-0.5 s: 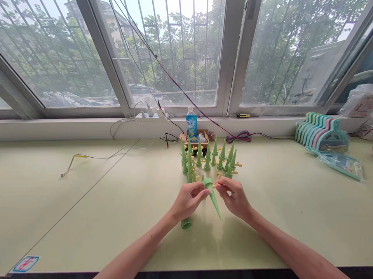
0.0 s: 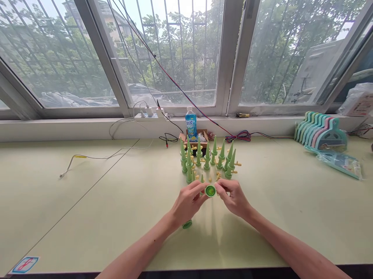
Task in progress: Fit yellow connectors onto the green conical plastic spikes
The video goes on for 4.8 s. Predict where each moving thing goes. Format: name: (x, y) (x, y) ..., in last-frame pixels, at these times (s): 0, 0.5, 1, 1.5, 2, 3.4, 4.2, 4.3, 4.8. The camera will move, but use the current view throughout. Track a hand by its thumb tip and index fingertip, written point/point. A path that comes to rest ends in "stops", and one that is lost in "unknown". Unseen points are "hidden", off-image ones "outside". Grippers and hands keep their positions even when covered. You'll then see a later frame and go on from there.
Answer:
left hand: (208, 194)/(212, 189) (205, 184)/(204, 201) (210, 189)/(203, 199) (208, 193)/(209, 192) (211, 190)/(207, 201) (210, 188)/(207, 198) (210, 192)/(211, 194) (209, 191)/(210, 194) (207, 190)/(214, 193)
right hand: (216, 185)/(224, 197) (218, 184)/(220, 194) (216, 186)/(221, 196) (215, 183)/(222, 195) (217, 183)/(219, 192) (217, 187)/(218, 196) (214, 188)/(220, 198) (213, 190)/(219, 196) (213, 193)/(214, 199)

